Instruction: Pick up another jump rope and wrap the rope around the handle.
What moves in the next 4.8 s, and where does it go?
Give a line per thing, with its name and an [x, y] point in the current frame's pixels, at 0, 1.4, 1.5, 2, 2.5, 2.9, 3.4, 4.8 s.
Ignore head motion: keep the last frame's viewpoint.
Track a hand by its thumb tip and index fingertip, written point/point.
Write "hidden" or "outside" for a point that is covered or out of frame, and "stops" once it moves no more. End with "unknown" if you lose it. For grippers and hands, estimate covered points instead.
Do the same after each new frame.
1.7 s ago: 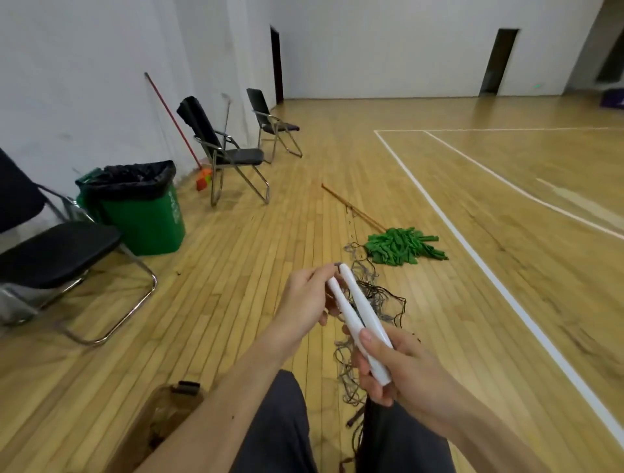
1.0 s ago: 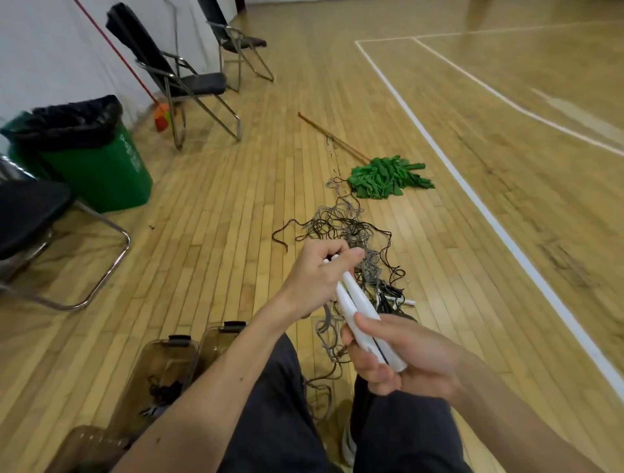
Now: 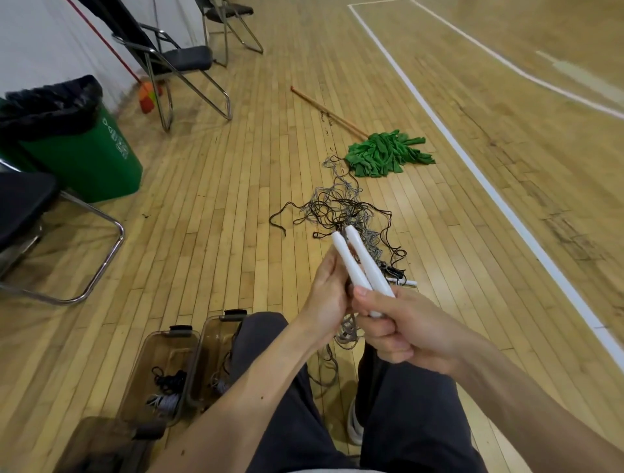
gray jump rope with white handles: [364, 271] [365, 339] [365, 343] [379, 361] [388, 347] [404, 302] [401, 291] [378, 361]
left hand: [350, 252]/[370, 259] [364, 339]/[351, 322] [364, 349]/[347, 325] [397, 367]/[375, 351] [401, 300]/[407, 328] [380, 289]/[377, 320] [381, 314]/[376, 312] [401, 308]/[390, 305]
right hand: [351, 293]/[372, 310] [363, 357]/[382, 364] [364, 364]/[386, 369] [367, 379]/[402, 379] [380, 358]/[410, 384] [391, 304]/[406, 344] [395, 292]/[405, 328] [367, 370]/[409, 371]

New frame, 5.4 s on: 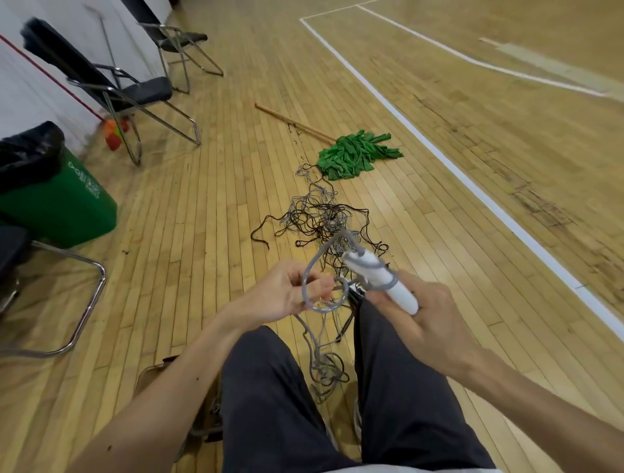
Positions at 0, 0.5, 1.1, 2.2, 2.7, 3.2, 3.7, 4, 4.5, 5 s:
gray jump rope with white handles: [382, 278] [371, 269] [377, 243] [351, 346] [358, 274] [379, 253] [354, 335] [345, 396] [361, 277] [404, 229]
left hand: [337, 280]/[330, 303] [344, 327]/[357, 240] [367, 282]/[374, 290] [358, 316]/[351, 321] [340, 267]/[352, 292] [356, 289]/[358, 309] [352, 334]/[346, 334] [346, 361]/[347, 366] [347, 281]/[344, 314] [351, 288]/[337, 324]
right hand: [368, 289]/[373, 300] [356, 284]/[367, 309] [373, 278]/[389, 291] [359, 354]/[369, 348] [354, 296]/[362, 311] [383, 270]/[394, 286] [373, 344]/[380, 345] [366, 402]/[383, 399] [350, 311]/[369, 338] [394, 252]/[401, 257]

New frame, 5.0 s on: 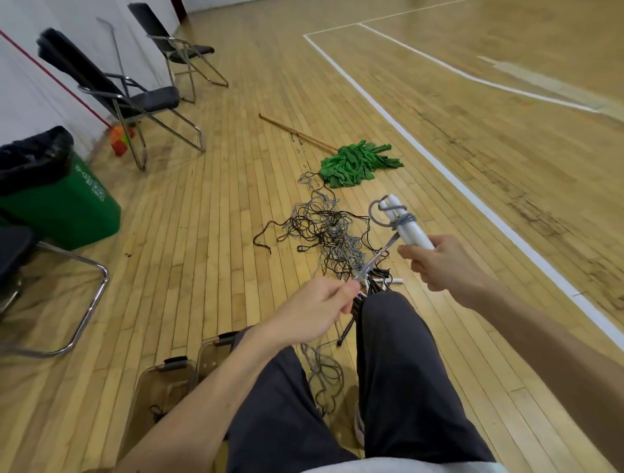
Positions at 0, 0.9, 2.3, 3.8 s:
gray jump rope with white handles: [408, 225] [352, 368] [377, 256] hidden
left hand: [358, 279]/[344, 313] [353, 282]/[334, 276] [336, 300]/[340, 333] unknown
right hand: [398, 249]/[404, 254] [364, 390]/[383, 399] [369, 288]/[387, 290] unknown

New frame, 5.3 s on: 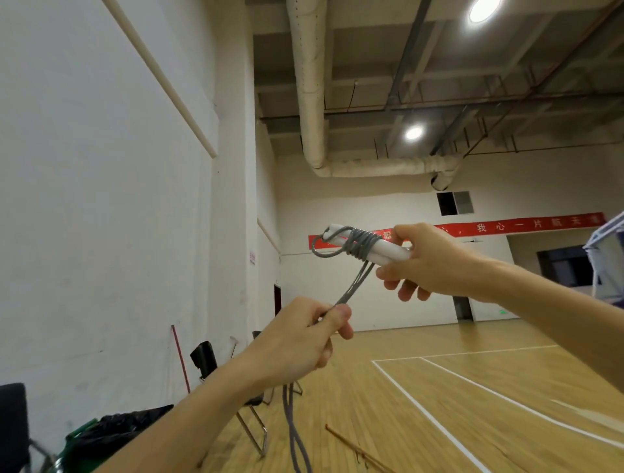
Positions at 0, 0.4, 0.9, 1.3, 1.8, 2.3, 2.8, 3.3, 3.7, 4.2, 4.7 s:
gray jump rope with white handles: [371, 248] [376, 271] [385, 317] [338, 353] [316, 332] [332, 272] [363, 256] [380, 268] [392, 274] [387, 353] [364, 398]
left hand: [349, 301]/[353, 335] [347, 313]/[333, 333] [351, 280]/[326, 272] [336, 267]/[320, 260] [329, 277]/[314, 293] [354, 300]/[356, 329] [360, 299]/[370, 326] [347, 336]/[333, 342] [336, 309]/[341, 307] [350, 306]/[341, 300] [334, 310]/[325, 316]
right hand: [375, 271]/[381, 260] [388, 288]/[393, 276] [397, 337]/[402, 327] [352, 380]/[364, 372] [340, 387]/[347, 371] [339, 322]/[345, 321] [364, 283]/[374, 280] [388, 287]/[397, 284] [396, 290]/[410, 288] [404, 362]/[423, 363] [399, 412]/[411, 406]

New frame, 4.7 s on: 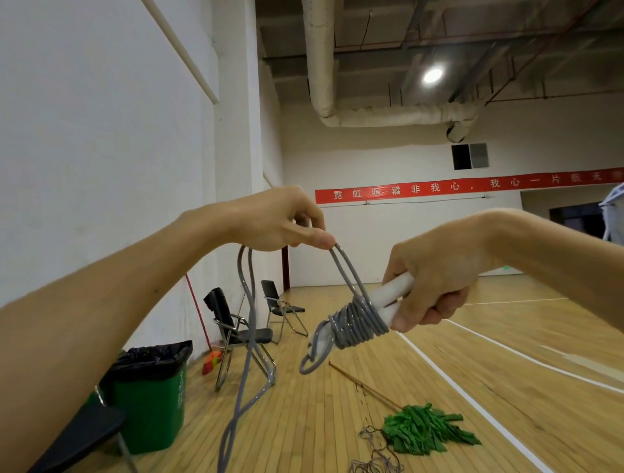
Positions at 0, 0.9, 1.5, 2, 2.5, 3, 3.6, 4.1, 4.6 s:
gray jump rope with white handles: [365, 316] [306, 240] [348, 227] [374, 219] [390, 271] [360, 309] [314, 288] [322, 219] [354, 237]
left hand: [338, 238]/[329, 244] [308, 255]/[316, 264] [347, 256]/[358, 302] [361, 291]/[354, 326] [345, 264]/[339, 258] [281, 234]/[268, 215] [324, 239]/[308, 259] [334, 261]/[321, 294] [367, 297]/[339, 313]
right hand: [397, 328]/[409, 322] [331, 266]/[323, 272] [358, 248]/[372, 251] [384, 236]/[403, 231] [404, 285]/[421, 283] [379, 331]/[396, 324] [347, 333]/[349, 326] [348, 261]/[341, 264] [363, 259]/[373, 262]

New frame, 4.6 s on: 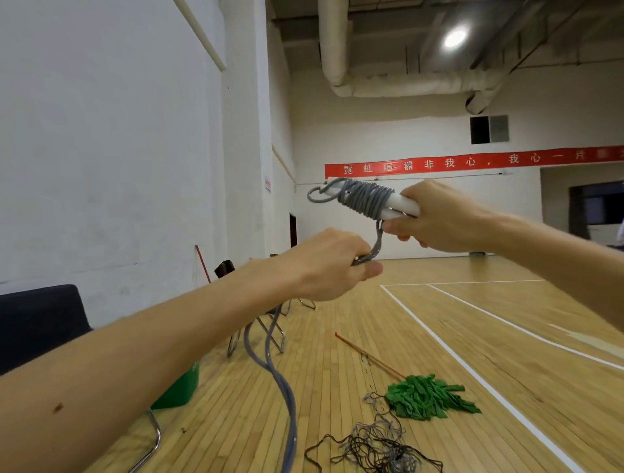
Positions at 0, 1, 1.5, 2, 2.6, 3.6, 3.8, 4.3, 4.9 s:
gray jump rope with white handles: [371, 200] [361, 277] [343, 249] [347, 194] [383, 184] [387, 288] [373, 319] [347, 290] [359, 223]
left hand: [384, 262]/[354, 277] [384, 224]/[368, 210] [386, 203]/[339, 217] [344, 218]/[342, 234] [375, 247]/[376, 268] [366, 222]/[341, 211] [367, 231]/[337, 223] [354, 230]/[314, 242] [367, 260]/[356, 299]
right hand: [380, 225]/[391, 227] [379, 297]/[392, 296] [367, 282]/[385, 282] [369, 233]/[370, 238] [390, 210]/[400, 214] [413, 305]/[418, 305] [406, 335]/[412, 332] [394, 322]/[396, 316] [375, 253]/[381, 256]

